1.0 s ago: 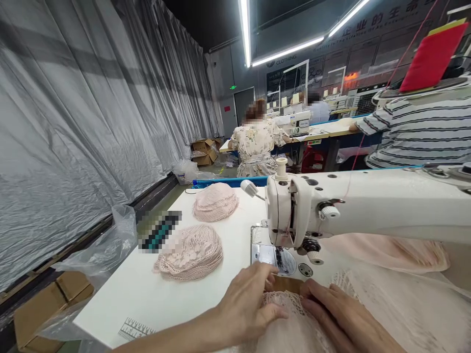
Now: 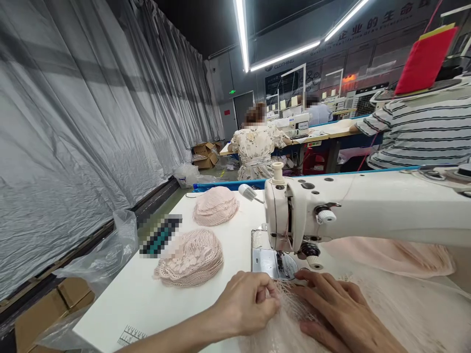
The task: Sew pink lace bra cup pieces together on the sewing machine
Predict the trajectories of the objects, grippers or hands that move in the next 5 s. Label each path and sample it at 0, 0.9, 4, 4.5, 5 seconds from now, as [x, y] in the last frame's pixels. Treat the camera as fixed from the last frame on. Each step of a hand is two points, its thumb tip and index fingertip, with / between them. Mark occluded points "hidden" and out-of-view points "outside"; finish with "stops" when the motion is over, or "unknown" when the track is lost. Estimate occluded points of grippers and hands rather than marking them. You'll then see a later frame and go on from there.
pink lace and mesh bra cup piece: [287, 322] [285, 311] [278, 281] [276, 279] [276, 272]
left hand: [276, 303]/[275, 307] [280, 284]/[279, 279] [279, 298]/[279, 318] [282, 297]/[280, 314] [283, 290]/[277, 293]
right hand: [303, 314]/[288, 294] [303, 286]/[312, 306] unknown

